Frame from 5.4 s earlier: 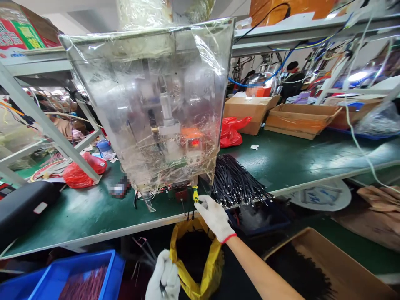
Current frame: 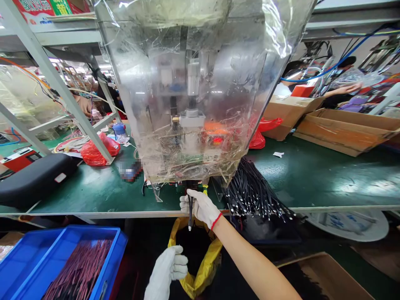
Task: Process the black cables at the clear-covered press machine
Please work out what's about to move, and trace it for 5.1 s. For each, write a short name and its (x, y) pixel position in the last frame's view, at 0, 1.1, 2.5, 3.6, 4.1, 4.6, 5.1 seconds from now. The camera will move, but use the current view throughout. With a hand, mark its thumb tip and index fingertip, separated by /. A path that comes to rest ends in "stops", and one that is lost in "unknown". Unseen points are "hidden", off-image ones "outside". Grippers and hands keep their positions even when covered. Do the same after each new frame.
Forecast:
black cable pair: (191, 212) (190, 209) (192, 207) (191, 217) (187, 259) (185, 248) (182, 248)
black cable pair: hidden hidden (288, 177) (212, 245) (193, 222) (191, 217) (190, 214)
left hand: (183, 243)/(178, 255) (192, 217)/(194, 218) (200, 220)/(199, 219) (190, 242)/(194, 242) (184, 249)/(191, 248) (182, 240)/(186, 236) (181, 241)/(184, 239)
right hand: (188, 190)/(187, 199) (277, 184)/(272, 186) (281, 161)/(276, 162) (208, 233)/(204, 224) (191, 203)/(189, 199) (190, 194)/(189, 204) (189, 193)/(188, 202)

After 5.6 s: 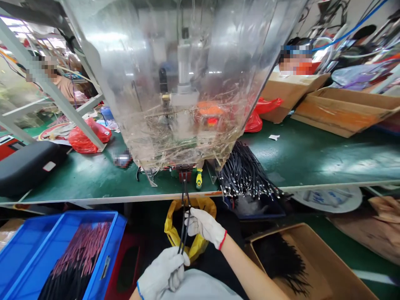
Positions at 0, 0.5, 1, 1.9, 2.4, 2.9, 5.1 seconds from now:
black cable pair: (184, 233) (183, 231) (186, 231) (190, 229) hidden hidden (166, 243)
left hand: (183, 255)/(188, 262) (181, 250)/(183, 258) (184, 245)/(186, 257) (188, 242)/(191, 255) unknown
right hand: (192, 209)/(187, 217) (195, 205)/(191, 215) (190, 207)/(188, 210) (194, 204)/(194, 206) unknown

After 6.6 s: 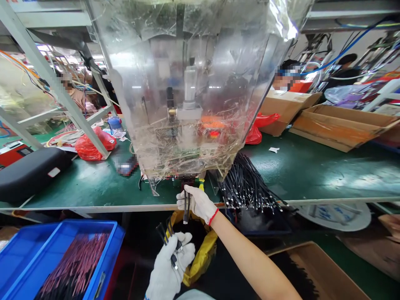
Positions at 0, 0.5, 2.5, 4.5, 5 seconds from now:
black cable pair: (168, 242) (171, 253) hidden (162, 261) (170, 246)
black cable pair: hidden hidden hidden (190, 223) (190, 214)
left hand: (178, 237)/(181, 236) (182, 266)/(182, 277) unknown
right hand: (186, 186)/(183, 194) (197, 221)/(192, 226) (194, 223)/(195, 223) (187, 212)/(188, 211) (187, 192)/(186, 203)

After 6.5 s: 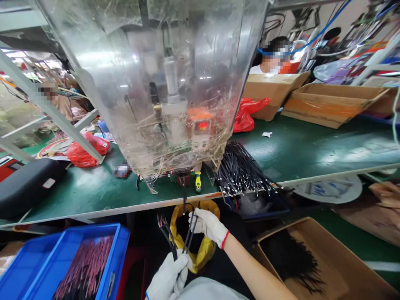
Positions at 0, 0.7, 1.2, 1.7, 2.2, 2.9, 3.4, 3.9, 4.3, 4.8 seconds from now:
black cable pair: (170, 240) (177, 239) (180, 240) (155, 254) (165, 196) (173, 204) (168, 209) (167, 254) (169, 232) (164, 233)
black cable pair: (184, 198) (184, 198) (184, 198) (184, 198) (183, 188) (182, 197) (182, 194) hidden hidden hidden
black cable pair: hidden hidden hidden hidden hidden hidden (266, 139) (189, 219) (186, 205) (185, 201)
left hand: (186, 253)/(188, 261) (194, 251)/(196, 264) (191, 260)/(192, 265) (173, 249)/(169, 231) (189, 193)/(188, 190) (192, 208)/(188, 201) (188, 213)/(192, 215) (183, 247)/(187, 254) (180, 226)/(183, 222) (177, 227)/(179, 222)

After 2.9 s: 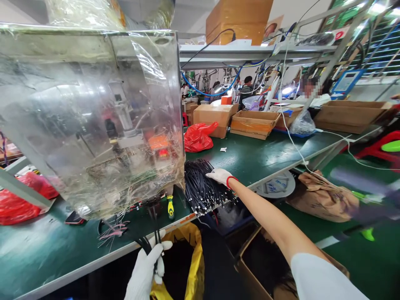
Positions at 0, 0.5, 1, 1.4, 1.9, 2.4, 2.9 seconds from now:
black cable pair: (143, 244) (136, 253) outside (138, 286) (133, 290) (134, 289) (144, 295)
black cable pair: (156, 231) (155, 228) hidden hidden hidden hidden (167, 275)
black cable pair: hidden (216, 159) (164, 258) (159, 240) (159, 236) (159, 235) (153, 225)
left hand: (163, 244)/(161, 235) (158, 251)/(165, 253) outside (151, 272)/(156, 265) (149, 275)/(152, 267) (151, 277)/(155, 273) outside
right hand: (207, 174)/(214, 178) (214, 150)/(214, 148) (158, 247)/(160, 244) (151, 220)/(150, 226) (150, 213)/(149, 223) (150, 213)/(148, 219) (168, 249)/(164, 258)

